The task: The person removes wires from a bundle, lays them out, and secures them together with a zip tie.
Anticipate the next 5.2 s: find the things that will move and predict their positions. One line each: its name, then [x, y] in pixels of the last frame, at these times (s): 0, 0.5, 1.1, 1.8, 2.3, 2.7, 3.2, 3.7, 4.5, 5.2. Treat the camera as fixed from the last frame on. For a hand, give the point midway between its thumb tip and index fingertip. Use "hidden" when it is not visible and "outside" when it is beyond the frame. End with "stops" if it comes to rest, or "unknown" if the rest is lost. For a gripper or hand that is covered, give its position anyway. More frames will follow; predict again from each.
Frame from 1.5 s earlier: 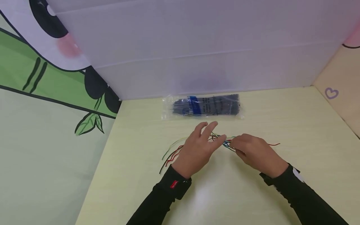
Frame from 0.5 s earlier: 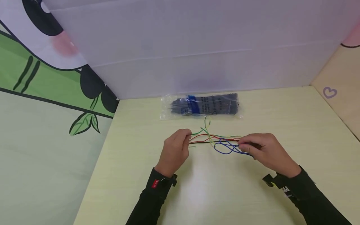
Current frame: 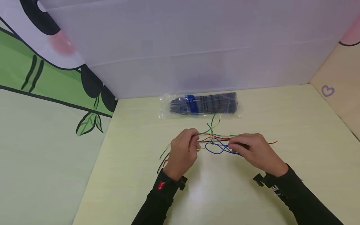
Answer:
blue wire: [219, 147] [241, 139] [229, 140] [226, 143] [232, 139] [221, 135] [217, 138] [230, 130] [227, 135] [287, 122]
yellow-green wire: [212, 128] [207, 125] [211, 131] [216, 136] [204, 138] [207, 143] [210, 144] [201, 137] [195, 134] [195, 135]
left hand: [191, 134] [177, 132] [194, 135] [203, 137] [190, 131] [197, 139] [202, 143] [188, 134] [178, 131] [180, 134]
right hand: [225, 147] [247, 142] [235, 144] [232, 146] [234, 141] [217, 145] [214, 144] [231, 137] [233, 140] [284, 124]

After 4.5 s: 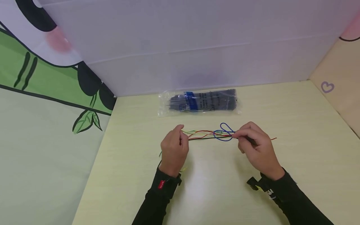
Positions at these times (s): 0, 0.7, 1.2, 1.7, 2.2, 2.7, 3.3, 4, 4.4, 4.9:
blue wire: [226, 133] [285, 119] stops
yellow-green wire: [194, 132] [194, 133] [201, 138] [212, 137] [209, 136] [207, 128] [215, 132] [214, 134] [210, 130] [218, 134]
left hand: [178, 129] [180, 132] [188, 133] [194, 137] [180, 143] [169, 138] [172, 143] [165, 146] [161, 141] [191, 139]
right hand: [231, 138] [282, 121] unknown

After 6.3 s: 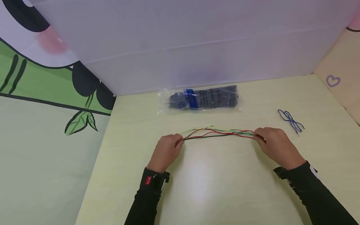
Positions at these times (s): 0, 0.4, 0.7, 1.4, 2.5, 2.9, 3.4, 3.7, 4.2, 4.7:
blue wire: [290, 120] [290, 120] [290, 120] hidden [219, 151] [221, 157] [222, 142] [221, 143] [218, 147] [213, 136]
left hand: [178, 142] [176, 142] [176, 143] [182, 144] [187, 138] [182, 137] [184, 139] [184, 139] [182, 140] [174, 138]
right hand: [248, 140] [245, 138] [269, 123] unknown

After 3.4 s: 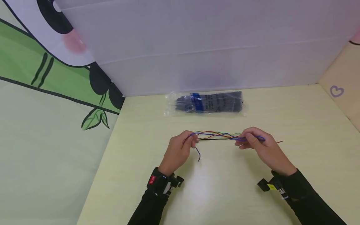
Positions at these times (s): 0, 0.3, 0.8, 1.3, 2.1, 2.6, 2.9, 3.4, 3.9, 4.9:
bundle of multicolored wires: [219, 136] [219, 136] [219, 136] [219, 136] [219, 136] [219, 136] [219, 136] [221, 136] [220, 136] [218, 143]
blue wire: [225, 136] [224, 137] [221, 139] [217, 131] [217, 135] [217, 130] [219, 129] [220, 131] [219, 132] [214, 137]
yellow-green wire: [222, 134] [222, 134] [222, 134] [222, 134] [222, 134] [222, 134] [222, 134] [222, 134] [222, 135] [223, 143]
left hand: [189, 138] [189, 138] [187, 139] [180, 137] [175, 140] [175, 132] [179, 141] [177, 143] [181, 141] [178, 137]
right hand: [237, 138] [239, 134] [245, 134] [254, 143] [253, 140] [252, 136] [252, 137] [252, 137] [249, 138] [255, 144]

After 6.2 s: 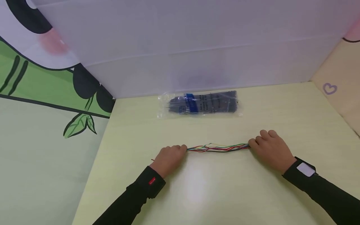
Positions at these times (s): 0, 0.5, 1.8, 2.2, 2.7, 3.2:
blue wire: [215, 149] [214, 153] [214, 144] [217, 144] [220, 144] [219, 142]
yellow-green wire: [216, 145] [215, 145] [216, 139] [218, 138] stops
left hand: [175, 153] [175, 153] [176, 149] [179, 145] [177, 146] [177, 150]
right hand: [252, 144] [246, 151] [250, 140] [246, 140] [234, 108] [231, 110]

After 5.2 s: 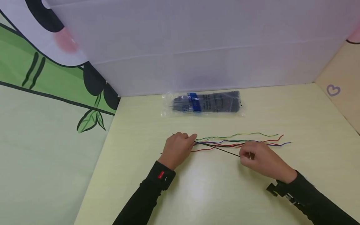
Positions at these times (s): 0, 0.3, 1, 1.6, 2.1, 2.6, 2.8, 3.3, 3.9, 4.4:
black zip tie: [212, 146] [208, 146] [207, 147] [212, 146] [214, 153] [228, 162] [226, 161] [211, 161] [211, 166] [209, 167]
left hand: [188, 140] [185, 143] [185, 142] [197, 143] [183, 146] [182, 146] [183, 147] [181, 142] [179, 134] [182, 131]
right hand: [240, 159] [239, 160] [239, 160] [220, 155] [233, 163] [235, 168] [229, 167] [211, 170] [207, 171] [207, 178]

